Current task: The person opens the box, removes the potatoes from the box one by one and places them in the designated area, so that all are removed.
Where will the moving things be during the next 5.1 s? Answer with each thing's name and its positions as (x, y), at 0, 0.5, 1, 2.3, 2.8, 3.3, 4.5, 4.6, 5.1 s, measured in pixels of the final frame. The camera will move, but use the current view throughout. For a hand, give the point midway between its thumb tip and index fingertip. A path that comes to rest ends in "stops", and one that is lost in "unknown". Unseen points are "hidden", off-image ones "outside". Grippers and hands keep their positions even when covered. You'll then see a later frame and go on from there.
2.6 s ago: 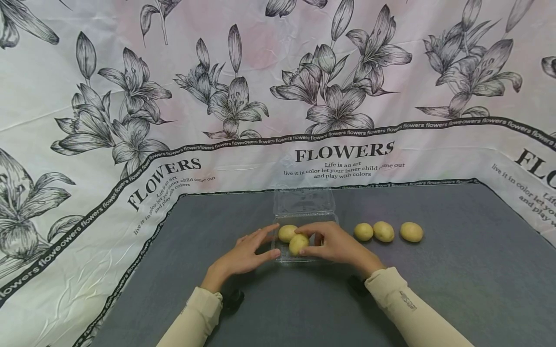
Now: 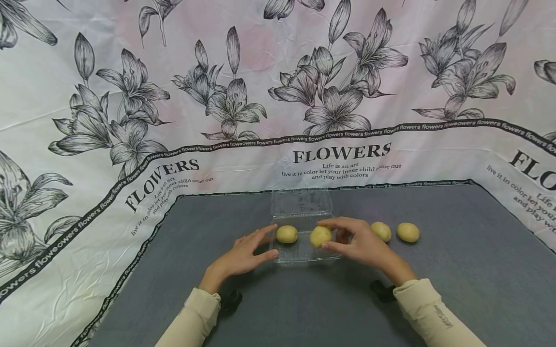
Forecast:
round yellow potato: (321, 237) (328, 235) (338, 235) (355, 234) (362, 235) (366, 237) (369, 247) stops
right hand: (325, 235) (333, 233) (342, 232) (359, 231) (364, 231) (369, 233) (370, 243) stops

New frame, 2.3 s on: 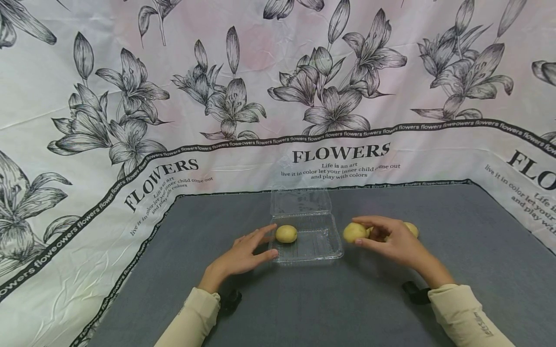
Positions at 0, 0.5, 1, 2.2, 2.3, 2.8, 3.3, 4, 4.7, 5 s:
round yellow potato: (354, 233) (361, 234) (365, 236) (368, 246) stops
right hand: (358, 231) (363, 231) (368, 232) (369, 243) stops

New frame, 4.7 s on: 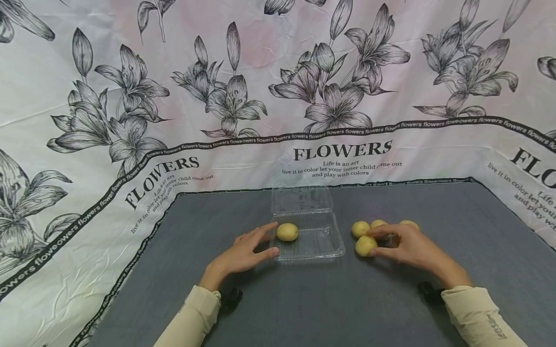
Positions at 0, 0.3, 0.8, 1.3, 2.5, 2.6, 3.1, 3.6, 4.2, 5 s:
right hand: (371, 244) (372, 241) (369, 233) (354, 229) (315, 233) (314, 233) (306, 232) (298, 232) (293, 231) (290, 230)

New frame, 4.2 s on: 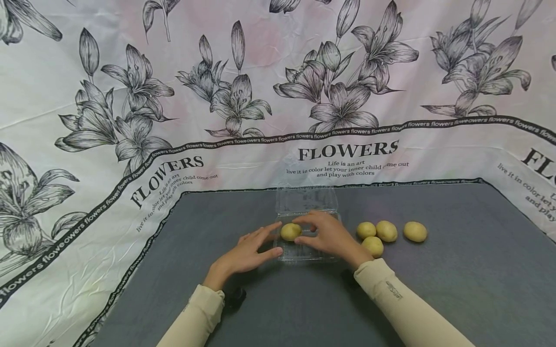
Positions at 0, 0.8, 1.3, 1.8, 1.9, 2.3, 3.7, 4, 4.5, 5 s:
oval yellow potato: (291, 232) (290, 232) (291, 234) (292, 236) (292, 237) (291, 237) (295, 238) (296, 238) (297, 239) (301, 238)

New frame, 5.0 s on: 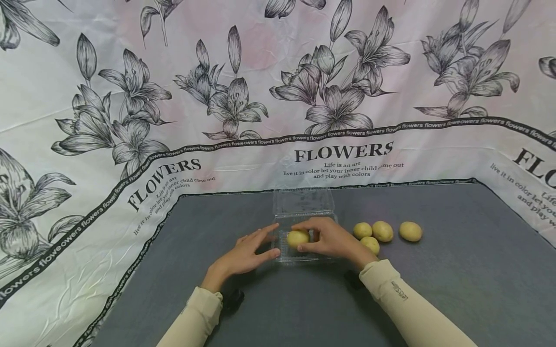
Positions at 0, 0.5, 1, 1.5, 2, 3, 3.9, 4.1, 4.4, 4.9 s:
oval yellow potato: (298, 239) (301, 238) (303, 237) (305, 237) (310, 235) (322, 230) (332, 229) (334, 229) (341, 228) (352, 226)
right hand: (299, 238) (301, 237) (304, 237) (307, 236) (312, 236) (323, 231) (333, 228) (336, 227) (341, 227) (351, 225)

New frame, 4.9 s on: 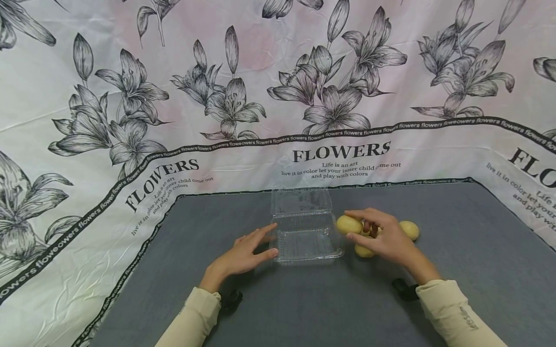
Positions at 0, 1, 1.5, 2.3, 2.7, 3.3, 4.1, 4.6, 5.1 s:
oval yellow potato: (349, 226) (367, 228) (377, 227) (385, 230) (387, 234) (390, 238) (392, 247) stops
right hand: (349, 224) (367, 226) (377, 226) (387, 227) (388, 230) (389, 235) (391, 243) stops

